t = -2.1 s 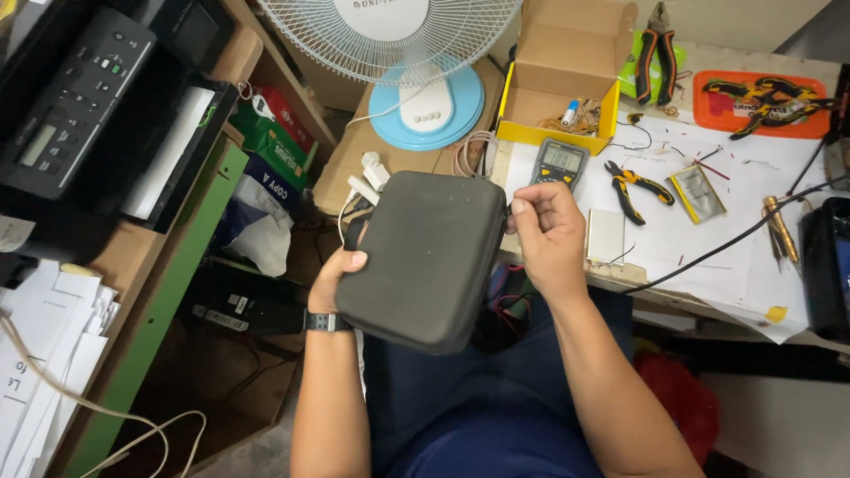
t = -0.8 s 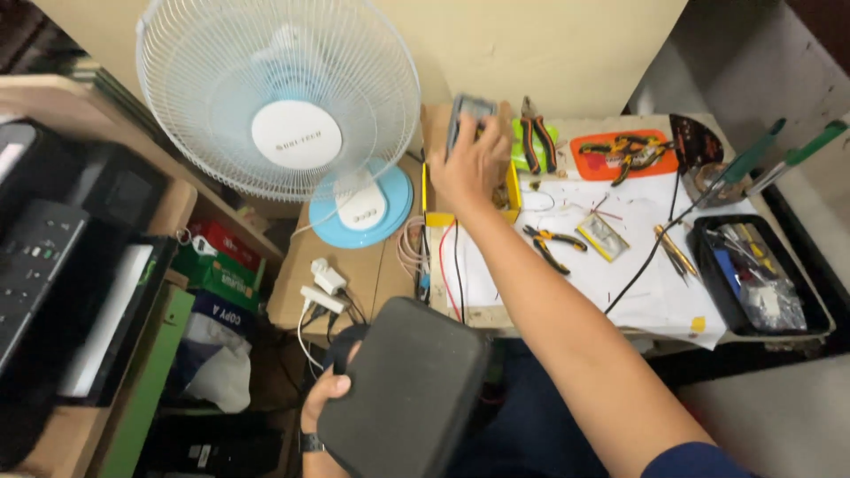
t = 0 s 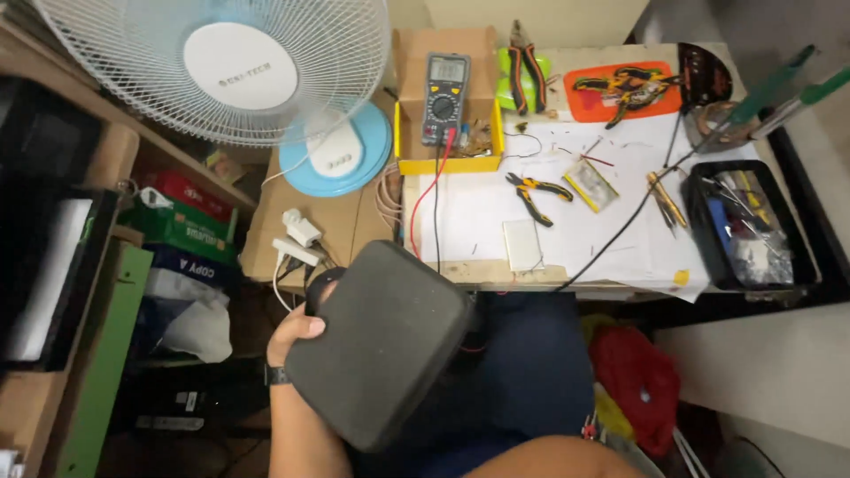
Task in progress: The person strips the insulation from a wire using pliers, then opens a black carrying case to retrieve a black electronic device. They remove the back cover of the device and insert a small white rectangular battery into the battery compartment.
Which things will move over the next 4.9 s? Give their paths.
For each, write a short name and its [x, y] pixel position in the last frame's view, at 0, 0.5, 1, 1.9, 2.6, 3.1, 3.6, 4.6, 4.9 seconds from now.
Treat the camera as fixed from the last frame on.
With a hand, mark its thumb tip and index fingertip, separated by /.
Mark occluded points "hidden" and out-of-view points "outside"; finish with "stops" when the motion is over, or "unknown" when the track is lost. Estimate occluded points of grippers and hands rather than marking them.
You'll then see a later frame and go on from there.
black zippered carrying case: [379, 343] [399, 342] [497, 262] [506, 269] [520, 262] [501, 257] [491, 250] [476, 251] [478, 254]
left hand: [334, 331]/[366, 288] [358, 322]/[383, 297] [431, 277]/[453, 255] [450, 254]/[453, 217] [467, 283]/[459, 256] [494, 345]/[474, 271] [484, 296]/[441, 245] [436, 256]/[410, 245] [435, 256]/[413, 257]
right hand: [358, 371]/[355, 325] [457, 294]/[449, 291] [546, 284]/[542, 272] [612, 258]/[629, 238] [533, 302]/[525, 295] [577, 289]/[567, 272] [523, 300]/[517, 296] [566, 265]/[560, 247] [558, 224]/[550, 214]

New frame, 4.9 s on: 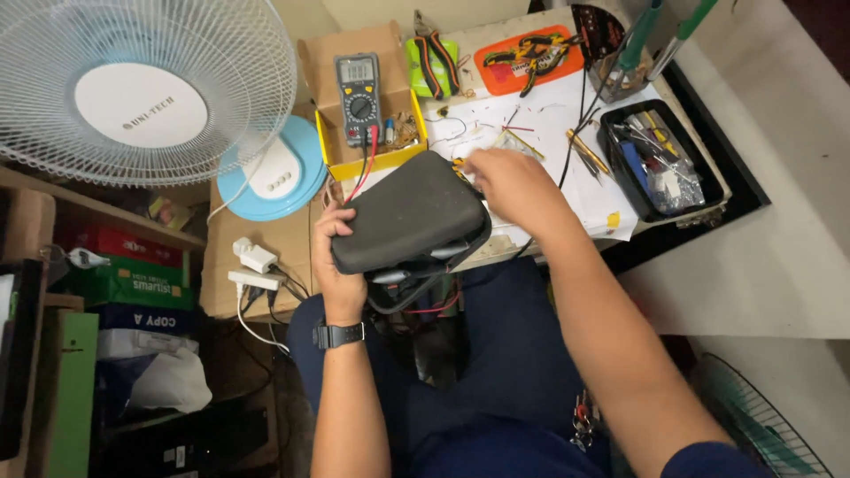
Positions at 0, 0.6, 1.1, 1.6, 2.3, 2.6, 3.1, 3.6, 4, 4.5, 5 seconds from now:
black zippered carrying case: [410, 223] [389, 206] [391, 214] [392, 215] [388, 191] [392, 193] [382, 190] [388, 183] [335, 242] [252, 262] [290, 244]
black remote controller: hidden [421, 192] [421, 192] [432, 203] [493, 109] [475, 121] [483, 126] stops
folded gray drone: [422, 266] [422, 266] [422, 266] [422, 266] [422, 266] [422, 266] [422, 266] [364, 259] [346, 314] [327, 270] [342, 256]
left hand: [370, 234]/[349, 239] [300, 180]/[301, 179] [320, 221]/[284, 212] [307, 206]/[293, 205] [325, 216]/[308, 216] [336, 208]/[335, 207] [334, 208]/[326, 208] [333, 211]/[330, 203] [264, 264]/[245, 243] [229, 321]/[193, 313] [280, 304]/[253, 275]
right hand: [480, 180]/[471, 173] [487, 216]/[483, 211] [419, 225]/[405, 221] [437, 197]/[422, 180] [504, 118]/[515, 86] [482, 117]/[494, 101] [437, 226]/[424, 208] [411, 247]/[417, 199] [429, 270]/[425, 203] [395, 224]/[407, 185] [388, 226]/[406, 195]

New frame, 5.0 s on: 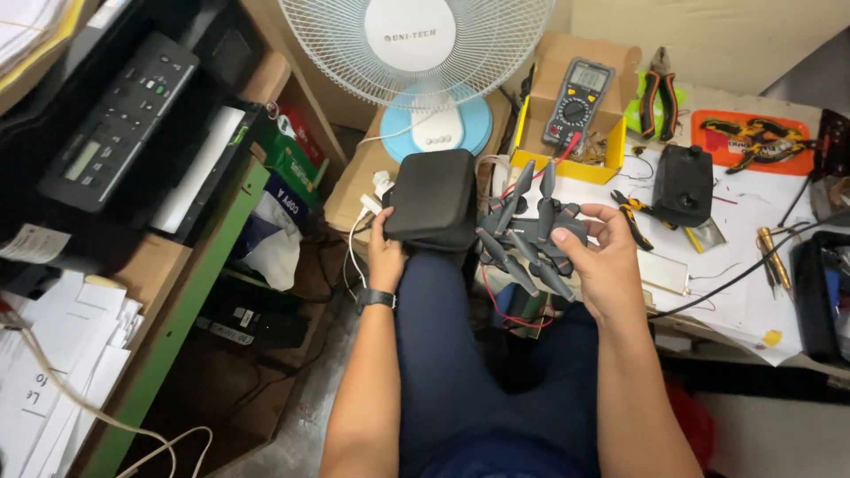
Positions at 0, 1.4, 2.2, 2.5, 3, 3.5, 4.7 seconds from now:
black remote controller: [683, 185] [683, 185] [692, 179] [623, 232] [559, 236] [566, 242] [561, 244]
folded gray drone: [534, 235] [431, 205] stops
left hand: [398, 245]/[392, 209] [415, 199]/[387, 190] [533, 241]/[527, 221] [559, 253]/[549, 219] [546, 233]/[525, 204] [555, 244]/[524, 210] [546, 261]/[523, 215]
right hand: [558, 229]/[586, 210] [536, 232]/[539, 215] [668, 202]/[693, 183] [689, 245]/[673, 229] [615, 246]/[637, 221] [584, 256]/[605, 227] [590, 258]/[602, 235]

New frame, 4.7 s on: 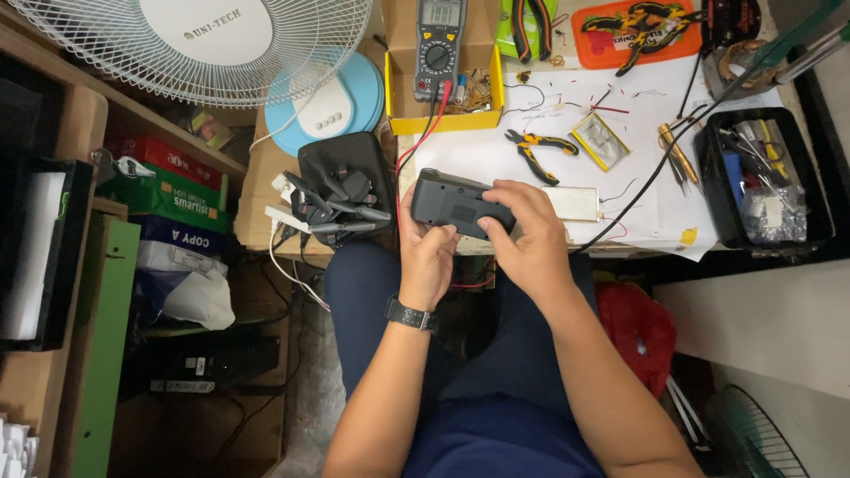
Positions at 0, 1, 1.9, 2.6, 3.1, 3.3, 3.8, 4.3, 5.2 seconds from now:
black remote controller: [462, 204] [466, 205] [454, 211] [449, 227] [461, 220] [463, 216] [469, 213] [462, 225] [454, 196]
black battery cover: [462, 212] [526, 165] stops
left hand: [453, 226]/[419, 183] [418, 201]/[420, 183] [403, 194]/[426, 178] [388, 207]/[415, 177] [426, 227]/[409, 179] [448, 233]/[413, 181] [457, 237]/[419, 186] [409, 216]/[415, 181] [405, 179]/[422, 147]
right hand: [484, 217]/[487, 191] [541, 175]/[548, 172] [485, 223]/[490, 196] [486, 259]/[491, 227] [521, 233]/[514, 208] [521, 227]/[513, 200] [520, 223]/[516, 199] [507, 247]/[511, 217] [488, 218]/[493, 196]

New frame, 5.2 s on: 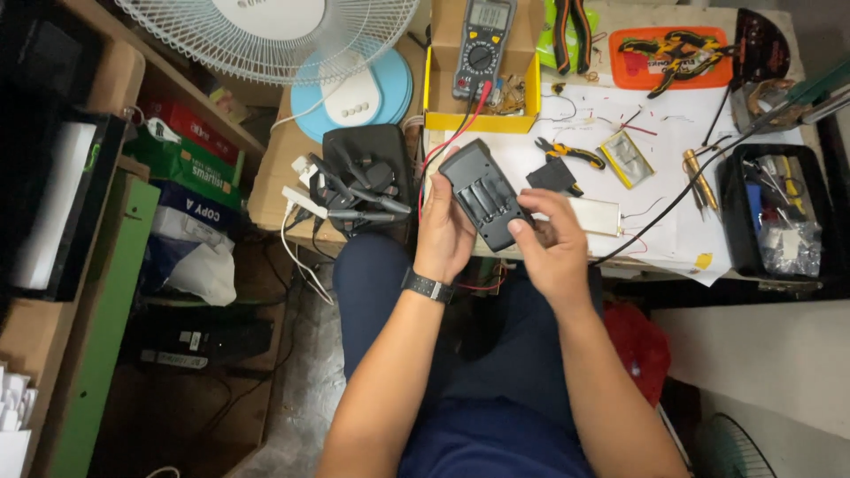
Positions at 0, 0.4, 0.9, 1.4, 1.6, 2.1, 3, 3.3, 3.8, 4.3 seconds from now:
left hand: [436, 174]/[455, 145] [433, 166]/[460, 146] [451, 170]/[457, 149] [459, 172]/[468, 151] [461, 173]/[466, 144] [469, 200]/[454, 147] [472, 203]/[447, 165] stops
right hand: [513, 221]/[522, 200] [502, 231]/[514, 205] [492, 241]/[515, 193] [513, 237]/[528, 190] [514, 231]/[526, 193] [526, 225]/[530, 188] [535, 218]/[537, 200] stops

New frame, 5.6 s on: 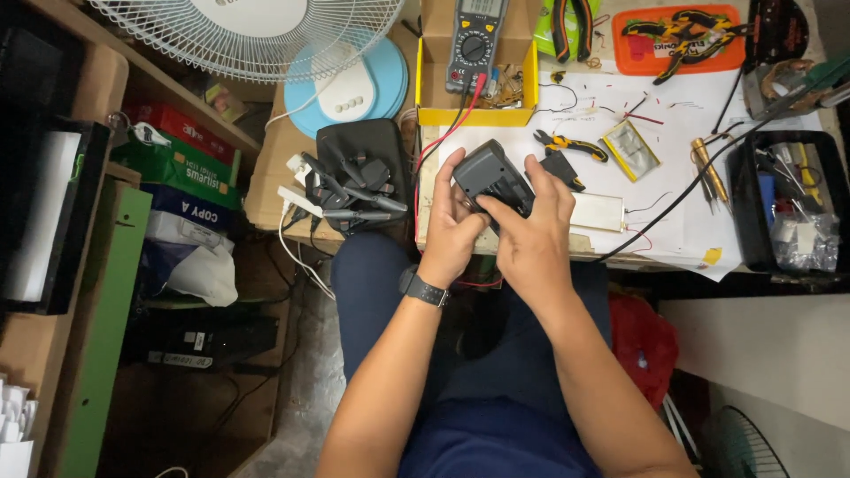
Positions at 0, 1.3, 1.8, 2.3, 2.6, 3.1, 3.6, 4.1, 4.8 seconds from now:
black remote controller: [495, 186] [495, 192] [485, 196] [489, 216] [481, 220] [451, 227] [452, 221] [466, 201] [479, 202]
white rectangular battery with wires: [598, 212] [598, 212] [598, 212] [575, 214] [552, 209] [541, 201] [541, 206] [550, 210] [552, 209]
left hand: [482, 219]/[457, 155] [475, 212]/[442, 161] [467, 211]/[436, 148] [463, 219]/[456, 170] [453, 212]/[463, 172] [436, 202]/[495, 189] [444, 202]/[482, 194] [455, 192]/[438, 163] [456, 183]/[447, 173]
right hand: [509, 210]/[482, 200] [686, 194]/[681, 176] [648, 259]/[637, 248] [593, 192]/[594, 189] [566, 192]/[567, 186] [522, 223]/[523, 216] [539, 216]/[544, 213] [567, 211]/[570, 211] [540, 215]/[544, 209]

